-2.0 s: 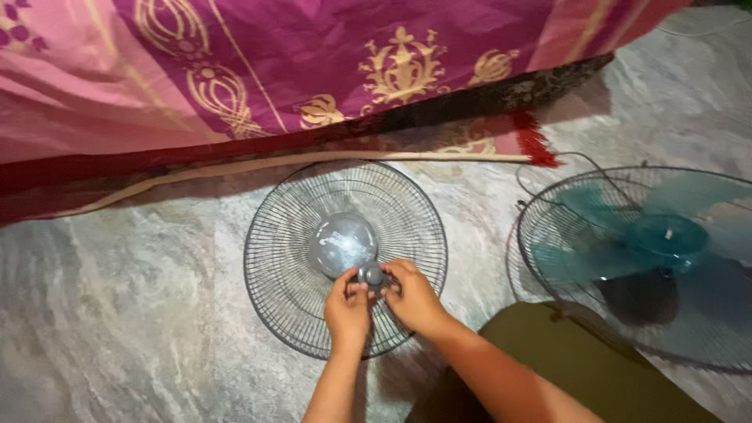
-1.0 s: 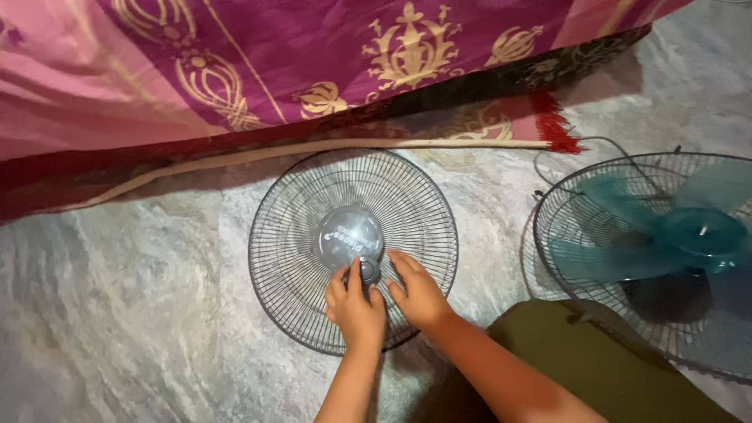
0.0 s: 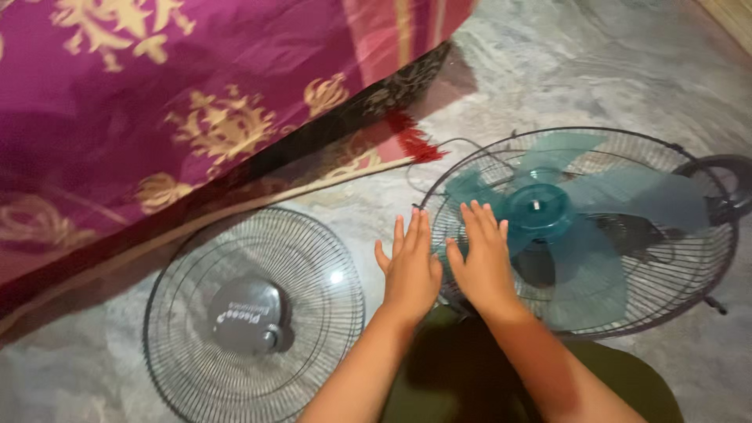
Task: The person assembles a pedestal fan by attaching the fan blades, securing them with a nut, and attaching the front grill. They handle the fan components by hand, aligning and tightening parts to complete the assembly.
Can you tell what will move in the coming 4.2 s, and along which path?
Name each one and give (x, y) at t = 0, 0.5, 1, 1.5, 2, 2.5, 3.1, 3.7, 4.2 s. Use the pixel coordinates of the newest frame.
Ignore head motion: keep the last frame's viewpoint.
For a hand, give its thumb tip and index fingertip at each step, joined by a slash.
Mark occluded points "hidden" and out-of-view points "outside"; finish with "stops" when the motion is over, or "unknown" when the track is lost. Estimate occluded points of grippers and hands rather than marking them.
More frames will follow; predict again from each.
translucent teal fan blade: (538, 211) (538, 211) (533, 220) (524, 228) (520, 230) (521, 233) (537, 237) (563, 254) (575, 303)
grey fan body with rear grill: (566, 234) (566, 234) (552, 251) (537, 258) (532, 257) (534, 263) (543, 265) (555, 274) (562, 308)
left hand: (432, 262)/(422, 215) (511, 251)/(490, 200) (527, 257)/(495, 207) (525, 264)/(490, 214) (520, 262)/(501, 218) (521, 265)/(498, 216) (531, 272)/(511, 214) (545, 290)/(542, 222) (552, 334)/(562, 266)
right hand: (450, 241)/(463, 208) (531, 223)/(550, 193) (564, 236)/(578, 227) (555, 248)/(558, 260) (554, 248)/(554, 258) (550, 255)/(554, 266) (573, 265)/(569, 269) (621, 259)/(627, 248) (641, 319)/(639, 318)

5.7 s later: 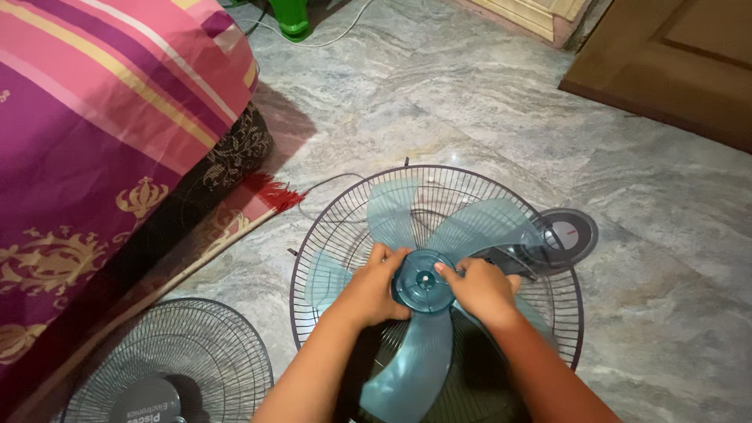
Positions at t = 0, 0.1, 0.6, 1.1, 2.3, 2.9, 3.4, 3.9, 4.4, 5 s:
translucent teal fan blade: (425, 281) (428, 281) (424, 275) (426, 262) (425, 261) (418, 252) (411, 247) (406, 241) (401, 237) (404, 234)
grey fan body with rear grill: (437, 289) (437, 288) (437, 285) (441, 278) (445, 273) (442, 274) (439, 274) (434, 270) (425, 268) (427, 266)
left hand: (406, 317)/(410, 250) (411, 318)/(408, 249) (398, 322)/(406, 245) (403, 300)/(401, 233) (424, 301)/(427, 265) (418, 309)/(401, 256) (402, 305)/(399, 249) (392, 292)/(391, 244) (386, 284)/(383, 240) (384, 281)/(386, 235)
right hand: (438, 269)/(459, 274) (438, 267)/(460, 268) (438, 262)/(459, 267) (437, 248)/(457, 250) (443, 297)/(428, 232) (432, 285)/(426, 222) (423, 283)/(421, 219) (416, 268)/(426, 230) (430, 241)/(435, 254) (434, 242)/(435, 253)

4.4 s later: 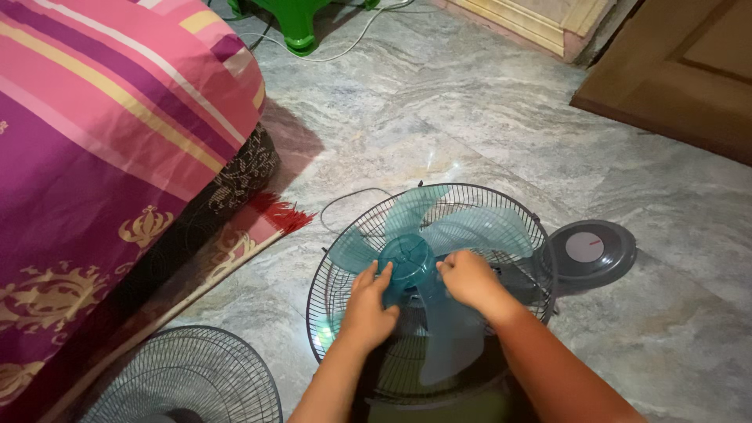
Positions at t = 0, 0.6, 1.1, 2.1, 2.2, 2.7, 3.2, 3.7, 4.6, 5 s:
left hand: (392, 311)/(388, 264) (390, 308)/(392, 260) (391, 315)/(391, 266) (408, 302)/(386, 249) (412, 304)/(390, 249) (409, 304)/(400, 252) (401, 302)/(400, 252) (401, 305)/(402, 257) (394, 299)/(382, 248) (385, 292)/(388, 247)
right hand: (437, 265)/(443, 278) (442, 267)/(442, 278) (438, 270)/(439, 283) (432, 278)/(431, 290) (429, 278)/(427, 290) (438, 290)/(436, 277) (455, 259)/(443, 265) (429, 269)/(422, 277) (424, 296)/(437, 311) (461, 263)/(460, 266)

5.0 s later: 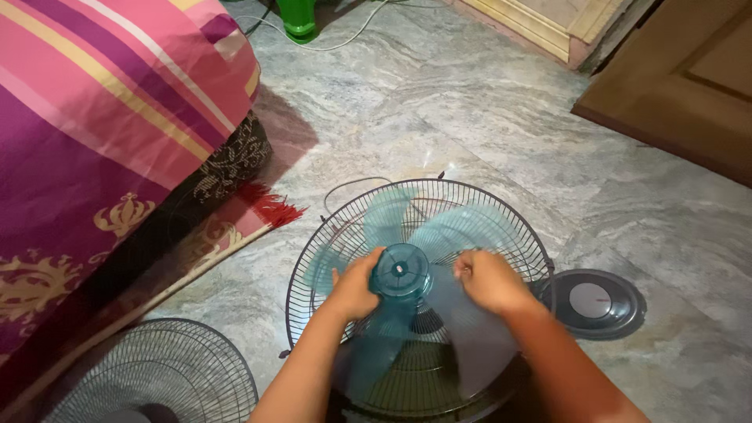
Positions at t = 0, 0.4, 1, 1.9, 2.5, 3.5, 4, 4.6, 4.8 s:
translucent teal fan blade: (402, 271) (405, 261) (402, 272) (403, 277) (401, 270) (378, 244) (374, 208) (340, 216) (303, 232)
grey fan body with rear grill: (419, 301) (424, 293) (421, 298) (421, 303) (421, 302) (433, 283) stops
left hand: (377, 296)/(382, 250) (393, 312)/(368, 259) (359, 300)/(381, 256) (404, 284)/(373, 263) (379, 261)/(378, 249) (378, 287)/(337, 224) (378, 270)/(329, 197) (354, 279)/(294, 213) (323, 300)/(263, 235)
right hand: (457, 271)/(456, 274) (438, 298)/(440, 299) (443, 277)/(458, 289) (424, 319)/(432, 330) (446, 291)/(426, 296) (429, 266)/(421, 269) (438, 224)/(431, 226) (417, 233)/(407, 231) (386, 242)/(377, 241)

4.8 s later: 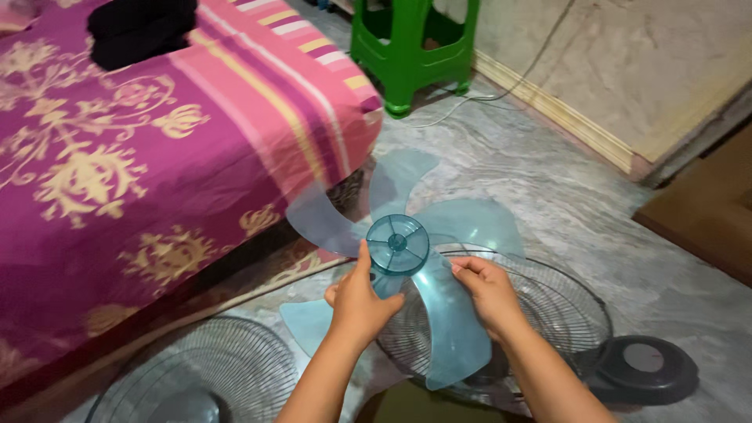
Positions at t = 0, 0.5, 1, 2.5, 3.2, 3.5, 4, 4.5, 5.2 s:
translucent teal fan blade: (397, 244) (298, 297) (230, 368) (209, 404) (231, 347) stops
grey fan body with rear grill: (493, 329) (493, 329) (493, 329) (493, 329) (493, 329) (491, 306) (491, 314) (489, 321) (488, 324)
left hand: (400, 304)/(359, 244) (306, 361)/(252, 311) outside/(181, 391) outside (345, 334)/(305, 310) (401, 310)/(361, 297) (387, 329)/(379, 312) (420, 328)/(404, 292) (486, 324)/(480, 294)
right hand: (455, 268)/(445, 267) (358, 306)/(351, 306) (289, 367)/(283, 359) (278, 415)/(267, 373) (368, 304)/(367, 277) (474, 275)/(480, 259) (501, 303)/(502, 287) (493, 337)/(505, 312) (490, 347)/(503, 330)

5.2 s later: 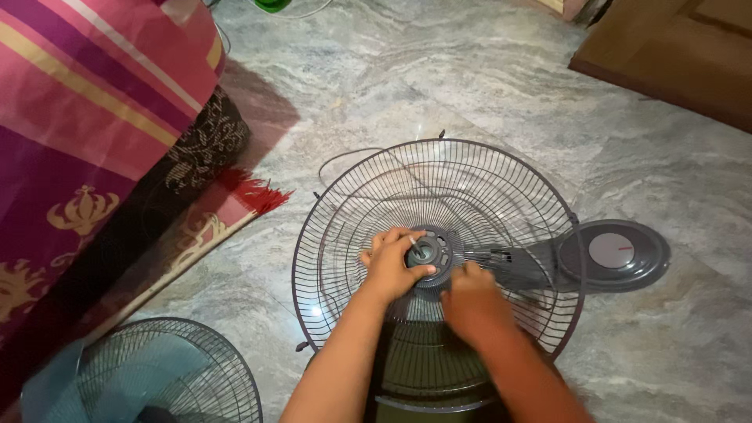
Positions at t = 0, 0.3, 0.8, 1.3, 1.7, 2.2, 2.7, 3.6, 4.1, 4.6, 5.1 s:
left hand: (435, 274)/(424, 238) (438, 277)/(425, 245) (439, 278)/(421, 244) (443, 301)/(396, 236) (445, 303)/(394, 235) (445, 305)/(398, 236) stops
right hand: (444, 298)/(458, 272) (446, 293)/(450, 246) (438, 290)/(452, 249) (444, 299)/(444, 243) (414, 275)/(432, 240) (423, 277)/(430, 245) (417, 278)/(438, 248) (431, 284)/(434, 248) (431, 284)/(436, 247) stops

